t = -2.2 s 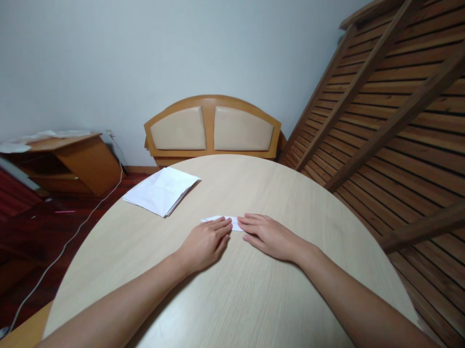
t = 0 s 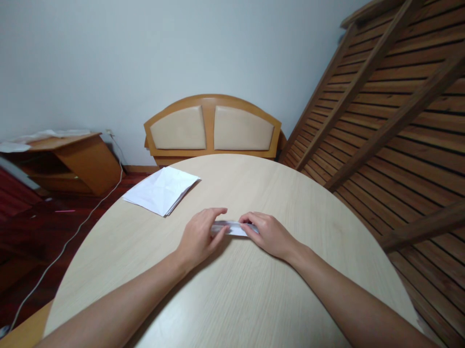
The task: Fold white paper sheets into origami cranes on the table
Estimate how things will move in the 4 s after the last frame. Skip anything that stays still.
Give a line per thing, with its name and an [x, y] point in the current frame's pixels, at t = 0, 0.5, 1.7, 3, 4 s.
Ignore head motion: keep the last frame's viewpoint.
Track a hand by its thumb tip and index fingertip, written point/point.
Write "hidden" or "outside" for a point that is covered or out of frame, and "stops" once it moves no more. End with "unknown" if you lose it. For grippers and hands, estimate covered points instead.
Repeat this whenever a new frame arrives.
white origami paper crane: [235, 228] [237, 217] [227, 216] [234, 226] [236, 231]
left hand: [225, 227]/[227, 213] [232, 224]/[222, 204] [232, 219]/[230, 217] [228, 224]/[233, 221] [229, 224]/[224, 230]
right hand: [242, 225]/[238, 226] [244, 214]/[243, 214] [233, 231]/[224, 222] [241, 228]/[236, 224] [238, 228]/[245, 221]

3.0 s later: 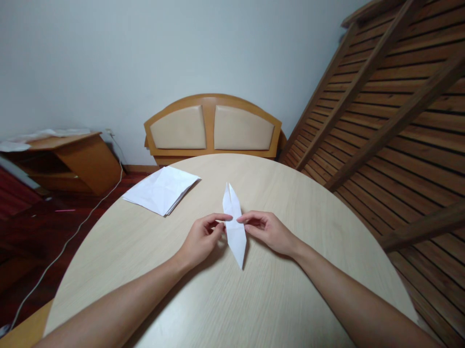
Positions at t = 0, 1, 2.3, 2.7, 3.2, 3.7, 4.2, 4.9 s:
white origami paper crane: [235, 225] [236, 230] [236, 229] [236, 225] [236, 226] [240, 224] [237, 215] [232, 211]
left hand: [229, 223]/[233, 220] [229, 224]/[224, 230] [230, 227]/[233, 225] [231, 224]/[231, 225] [232, 226]/[233, 222] [234, 226]/[230, 227] [236, 227]/[229, 231] [232, 221]/[230, 226]
right hand: [241, 227]/[236, 224] [238, 227]/[245, 221] [238, 225]/[234, 223] [237, 227]/[236, 222] [237, 226]/[233, 224] [239, 231]/[237, 216] [238, 227]/[244, 198] [235, 223]/[241, 220]

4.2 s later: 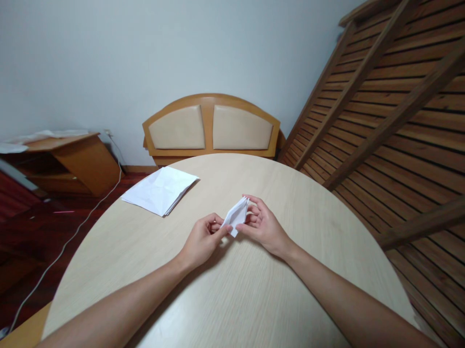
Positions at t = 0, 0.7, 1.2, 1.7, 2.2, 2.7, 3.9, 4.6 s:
white origami paper crane: [235, 215] [230, 210] [231, 210] [232, 209] [232, 210] [231, 222] stops
left hand: [234, 226]/[227, 230] [230, 220]/[228, 225] [232, 224]/[231, 227] [231, 222]/[232, 221] [230, 221]/[228, 217] [232, 223]/[230, 220] stops
right hand: [236, 227]/[242, 197] [233, 223]/[239, 219] [236, 219]/[240, 214] [237, 220]/[244, 214] [239, 225]/[232, 224] [237, 224]/[229, 225] [232, 233]/[230, 217] [237, 224]/[234, 215]

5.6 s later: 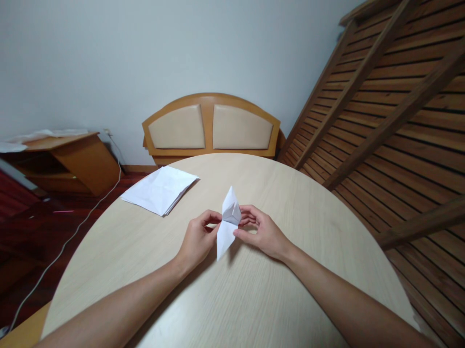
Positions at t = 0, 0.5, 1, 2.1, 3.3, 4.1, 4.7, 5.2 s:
white origami paper crane: [230, 220] [233, 219] [232, 218] [235, 230] [235, 232] stops
left hand: [227, 224]/[225, 221] [227, 224]/[227, 221] [227, 222]/[229, 220] [232, 230]/[231, 232] [232, 228]/[233, 234] [231, 229]/[231, 234] [230, 231]/[229, 235] [229, 232]/[229, 238]
right hand: [233, 234]/[233, 211] [235, 226]/[234, 222] [235, 224]/[231, 221] [243, 214]/[240, 205] [244, 217]/[240, 208] [247, 217]/[243, 216] [242, 218]/[241, 218] [242, 220]/[236, 220]

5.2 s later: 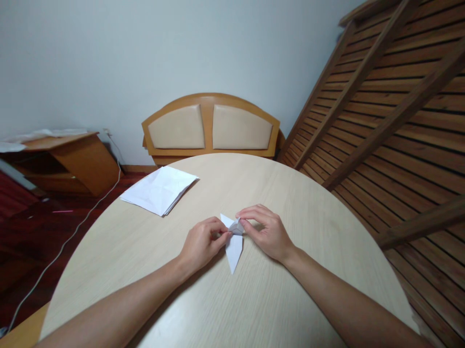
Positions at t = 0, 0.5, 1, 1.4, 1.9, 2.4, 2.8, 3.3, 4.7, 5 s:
white origami paper crane: [234, 236] [235, 236] [235, 236] [236, 237] [234, 235] [262, 190] [277, 172] [279, 172] stops
white square paper sheet: [161, 189] [161, 189] [161, 189] [161, 189] [161, 189] [161, 189] [161, 189] [161, 189] [155, 184] [193, 193]
left hand: [229, 232]/[229, 238] [229, 233]/[230, 238] [230, 232]/[230, 237] [230, 233]/[231, 236] [229, 230]/[228, 233] [220, 226]/[223, 220] [220, 226]/[222, 221] [219, 226]/[222, 220] [166, 192]/[165, 194] [202, 213]/[203, 215]
right hand: [241, 220]/[235, 221] [240, 223]/[235, 222] [238, 223]/[235, 225] [237, 225]/[235, 218] [238, 224]/[236, 214] [269, 178]/[273, 175] [285, 164]/[288, 161] [285, 167]/[291, 163] [255, 210]/[253, 204] [255, 203]/[253, 195]

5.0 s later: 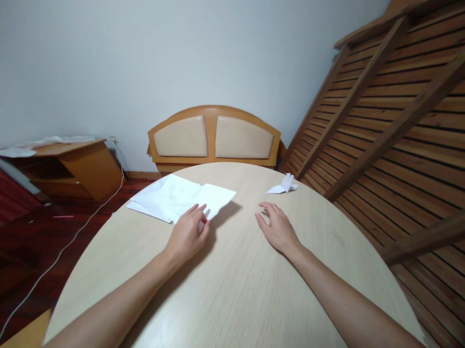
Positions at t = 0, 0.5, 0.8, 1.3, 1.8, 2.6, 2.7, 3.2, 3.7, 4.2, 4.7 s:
white square paper sheet: [198, 202] [245, 242] [246, 245] [243, 243] [241, 232] [237, 224] [235, 221] [236, 220] [240, 233] stops
left hand: [207, 223]/[208, 225] [237, 254]/[242, 253] [236, 257]/[235, 228] [227, 247]/[227, 222] [227, 276]/[236, 236] [211, 237]/[221, 234] [212, 229]/[212, 237] [214, 226]/[208, 199] [230, 255]/[235, 228] [228, 260]/[234, 236] [234, 256]/[235, 226]
right hand: [259, 214]/[257, 206] [237, 240]/[231, 223] [241, 239]/[240, 217] [239, 248]/[235, 224] [243, 241]/[239, 220] [262, 245]/[251, 231] [263, 239]/[253, 227] [258, 221]/[263, 199] [236, 255]/[230, 227] [244, 249]/[237, 229] [250, 235]/[237, 229]

